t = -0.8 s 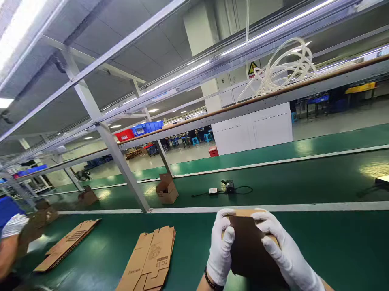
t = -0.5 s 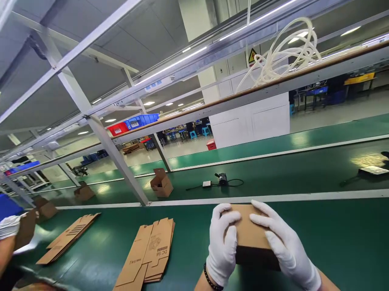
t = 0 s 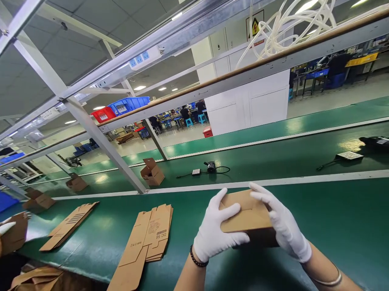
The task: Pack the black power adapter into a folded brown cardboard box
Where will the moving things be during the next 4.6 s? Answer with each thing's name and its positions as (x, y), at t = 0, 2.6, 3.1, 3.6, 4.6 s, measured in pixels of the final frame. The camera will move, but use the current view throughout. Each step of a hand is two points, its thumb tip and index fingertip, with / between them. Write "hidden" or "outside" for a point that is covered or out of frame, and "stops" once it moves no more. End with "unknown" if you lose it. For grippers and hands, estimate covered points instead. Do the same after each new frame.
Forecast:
folded brown cardboard box: (248, 217) (210, 199) stops
black device with cable and power adapter: (376, 146) (376, 146) (327, 165) (253, 195) hidden
left hand: (249, 242)/(238, 208) (261, 213)/(261, 200) unknown
right hand: (267, 208)/(252, 194) (318, 199)/(313, 199) unknown

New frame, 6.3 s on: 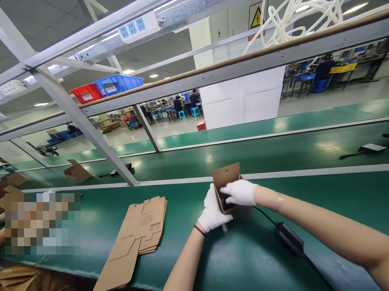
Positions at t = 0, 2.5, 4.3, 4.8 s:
folded brown cardboard box: (229, 192) (238, 196) (201, 153) (181, 157)
left hand: (234, 215)/(220, 183) (227, 202)/(228, 200) (191, 168)/(191, 158) unknown
right hand: (227, 200)/(228, 197) (236, 202)/(229, 196) (263, 202)/(258, 197) unknown

